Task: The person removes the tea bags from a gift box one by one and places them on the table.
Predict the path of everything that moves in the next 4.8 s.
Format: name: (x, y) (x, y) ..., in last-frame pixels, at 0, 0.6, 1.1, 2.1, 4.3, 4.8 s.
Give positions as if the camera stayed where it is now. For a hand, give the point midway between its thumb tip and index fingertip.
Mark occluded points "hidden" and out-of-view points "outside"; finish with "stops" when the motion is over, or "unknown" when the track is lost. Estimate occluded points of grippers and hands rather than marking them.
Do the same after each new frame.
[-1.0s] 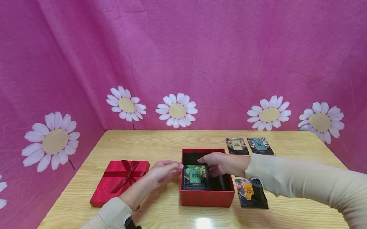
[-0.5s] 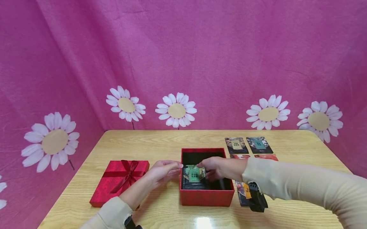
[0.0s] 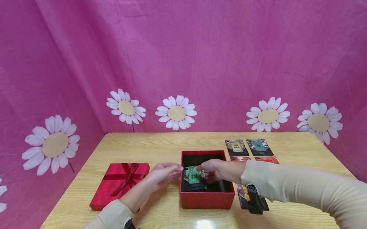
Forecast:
green-label black tea bag packet: (195, 177) (192, 172) (199, 168) (217, 161) hidden (284, 192)
right hand: (200, 168) (195, 169) (203, 165) (222, 158) unknown

